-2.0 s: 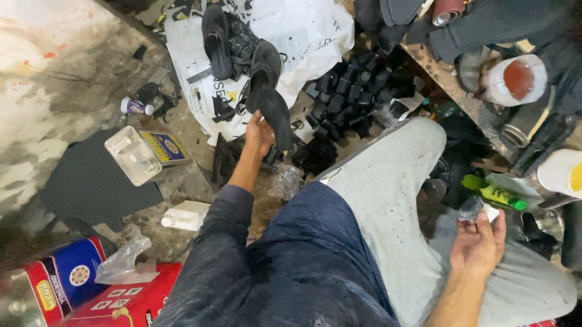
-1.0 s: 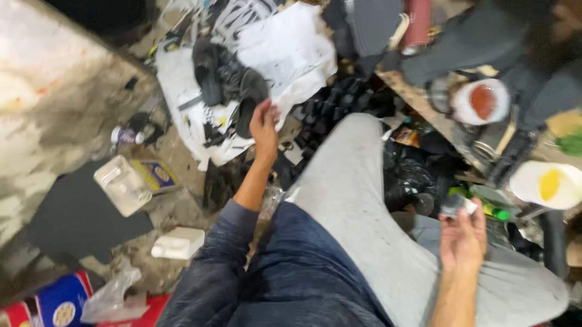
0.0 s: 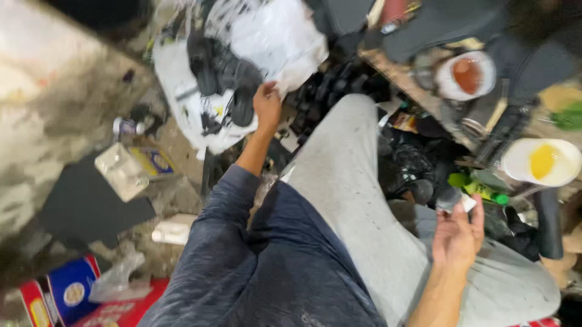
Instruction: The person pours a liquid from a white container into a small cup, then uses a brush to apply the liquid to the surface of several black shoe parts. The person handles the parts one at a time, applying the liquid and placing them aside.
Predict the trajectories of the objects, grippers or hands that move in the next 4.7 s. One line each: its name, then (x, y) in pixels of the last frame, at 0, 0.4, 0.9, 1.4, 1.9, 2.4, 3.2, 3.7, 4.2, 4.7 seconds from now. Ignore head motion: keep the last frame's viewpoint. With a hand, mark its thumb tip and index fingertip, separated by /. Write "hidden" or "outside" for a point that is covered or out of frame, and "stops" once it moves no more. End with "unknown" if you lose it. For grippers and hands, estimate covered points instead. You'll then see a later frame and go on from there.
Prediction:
small white glue brush: (457, 201) (468, 214) (466, 215) (433, 142) (385, 142) (405, 150) (436, 176) (441, 182) (443, 178) (445, 187)
black pointed shoe sole: (278, 156) (273, 151) (277, 152) (288, 125) (354, 163) (356, 161) (277, 105) (262, 149) (274, 150) (274, 150)
black pointed shoe sole: (350, 13) (350, 13) (350, 13) (350, 13) (350, 13) (350, 13) (350, 13) (350, 13) (350, 13) outside
left hand: (277, 87)/(277, 76) (266, 144)/(268, 144) (272, 141)/(267, 147) (278, 133)/(287, 107) (336, 171)/(361, 133) (335, 168)/(360, 127) (264, 101)/(269, 91) (254, 139)/(256, 137) (301, 40)/(304, 21) (366, 11)/outside
right hand: (458, 209)/(476, 195) (469, 220)/(487, 211) (469, 221)/(489, 212) (425, 148)/(464, 129) (384, 149)/(436, 122) (381, 167)/(406, 142) (425, 179)/(478, 163) (434, 188)/(470, 169) (450, 187)/(464, 171) (447, 194)/(468, 179)

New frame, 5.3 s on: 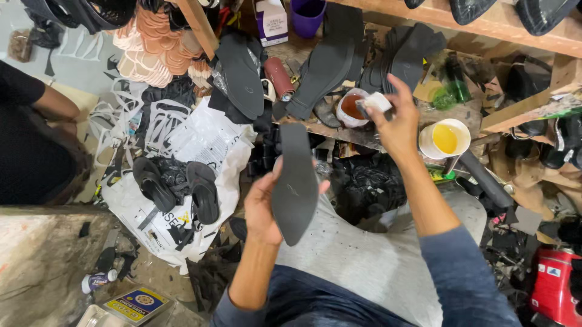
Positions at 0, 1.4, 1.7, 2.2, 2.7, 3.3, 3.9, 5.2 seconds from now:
small white glue brush: (374, 104) (364, 160) (370, 176) (376, 180) (353, 230) (364, 230) (370, 104) (375, 168)
black pointed shoe sole: (295, 184) (341, 179) (355, 180) (364, 189) (354, 173) (346, 173) (295, 184) (351, 207)
left hand: (275, 178)/(292, 149) (333, 161)/(345, 137) (351, 164)/(360, 136) (354, 161)/(368, 138) (345, 157)/(357, 133) (331, 148)/(350, 137) (265, 166)/(301, 143) (326, 175)/(357, 153)
right hand: (370, 110)/(390, 78) (365, 167)/(403, 122) (370, 178)/(412, 136) (369, 192)/(418, 157) (361, 228)/(394, 209) (366, 238)/(392, 213) (370, 111)/(384, 72) (371, 176)/(421, 139)

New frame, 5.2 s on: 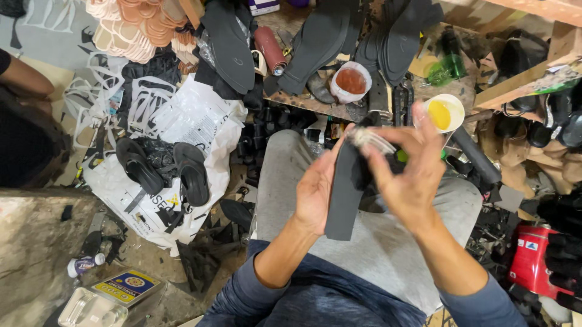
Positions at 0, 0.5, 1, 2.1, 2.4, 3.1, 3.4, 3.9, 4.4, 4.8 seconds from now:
small white glue brush: (372, 141) (354, 188) (359, 180) (339, 233) (355, 227) (381, 170) (346, 239) (354, 190) (394, 132) (363, 156)
black pointed shoe sole: (347, 180) (350, 172) (354, 173) (355, 160) (349, 155) (354, 151) (340, 139) (352, 148) (348, 175) (340, 160)
left hand: (321, 149)/(353, 127) (296, 140)/(359, 127) (296, 132)/(363, 126) (306, 129)/(362, 125) (319, 138)/(350, 112) (327, 150)/(352, 110) (313, 139)/(336, 102) (327, 157)/(351, 112) (326, 171)/(350, 131) (318, 158)/(339, 123)
right hand: (367, 150)/(421, 108) (353, 188)/(395, 153) (356, 196)/(400, 166) (345, 233)/(369, 211) (362, 226)/(409, 193) (377, 185)/(425, 160) (353, 233)/(372, 220) (360, 186)/(394, 165) (384, 151)/(437, 120) (360, 169)/(395, 141)

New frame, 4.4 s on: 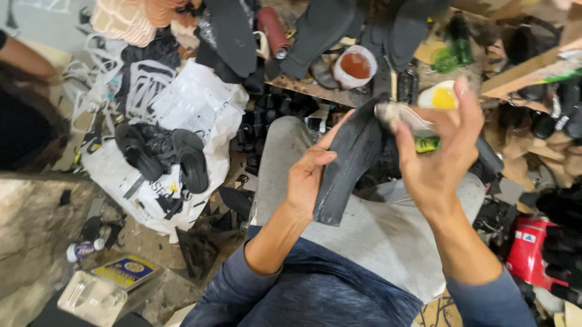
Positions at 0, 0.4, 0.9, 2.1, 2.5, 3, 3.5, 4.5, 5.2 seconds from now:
small white glue brush: (400, 115) (368, 139) (338, 189) (348, 125) (373, 87) (333, 134) (320, 135) (376, 64) (362, 62)
black pointed shoe sole: (351, 159) (343, 145) (330, 120) (312, 164) (296, 166) (221, 205) (225, 221) hidden (228, 216)
black pointed shoe sole: (233, 35) (233, 35) (233, 35) (233, 35) (233, 35) (233, 35) (233, 35) (227, 7) (269, 103)
left hand: (330, 154)/(354, 115) (322, 142)/(343, 107) (305, 129)/(322, 84) (289, 173)/(311, 127) (270, 175)/(286, 130) (207, 206)/(196, 194) (218, 222)/(210, 222) (254, 38)/(212, 7) (246, 88)/(263, 64)
right hand: (389, 135)/(446, 101) (364, 153)/(402, 123) (343, 206)/(369, 191) (357, 124)/(402, 83) (368, 104)/(419, 61) (330, 141)/(380, 102) (316, 147)/(354, 104) (371, 70)/(417, 30) (361, 72)/(378, 18)

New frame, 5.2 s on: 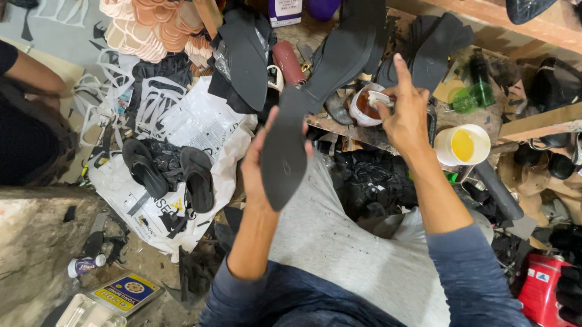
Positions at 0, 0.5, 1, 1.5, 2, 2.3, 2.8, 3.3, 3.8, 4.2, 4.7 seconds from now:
small white glue brush: (378, 100) (364, 168) (375, 192) (367, 253) (391, 222) (394, 216) (419, 191) (452, 173) (443, 173) (407, 183) (361, 209)
black pointed shoe sole: (284, 150) (348, 169) (367, 188) (360, 179) (359, 191) (363, 207) (359, 226) (362, 233) (361, 236) (352, 237) (352, 220)
left hand: (260, 130)/(279, 105) (338, 150)/(349, 121) (356, 160)/(373, 135) (337, 149)/(363, 128) (335, 167)/(360, 131) (335, 184)/(368, 148) (330, 206)/(366, 169) (331, 214)/(367, 178) (334, 227)/(374, 187) (332, 223)/(372, 183) (305, 182)/(365, 170)
right hand: (377, 109)/(397, 60) (365, 171)/(428, 128) (370, 197)/(441, 170) (370, 244)/(396, 233) (379, 230)/(447, 224) (386, 224)/(451, 218) (414, 200)/(494, 193) (434, 176)/(532, 161) (423, 181)/(513, 162) (412, 181)/(492, 162) (368, 205)/(386, 187)

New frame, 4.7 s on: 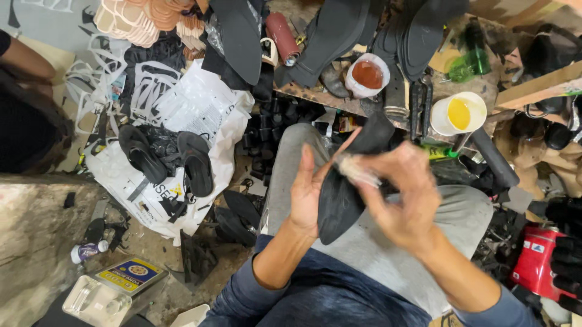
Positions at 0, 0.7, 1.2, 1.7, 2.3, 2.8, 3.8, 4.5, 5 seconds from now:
small white glue brush: (357, 170) (349, 200) (400, 134) (385, 145) (389, 124) (376, 134) (295, 215) (287, 174) (289, 174)
black pointed shoe sole: (349, 182) (343, 177) (344, 186) (343, 182) (336, 193) (319, 186) (295, 169) (210, 226) (217, 245)
left hand: (302, 148)/(362, 137) (300, 148)/(355, 135) (327, 171)/(358, 139) (326, 169)/(357, 136) (317, 187)/(351, 151) (294, 176)/(330, 144) (273, 167)/(297, 130) (200, 223)/(197, 213) (215, 249)/(203, 246)
right hand: (365, 169)/(382, 142) (359, 190)/(394, 166) (395, 149)/(452, 116) (378, 163)/(434, 135) (394, 132)/(462, 86) (379, 133)/(449, 93) (308, 208)/(303, 188) (286, 181)/(315, 128) (285, 182)/(307, 133)

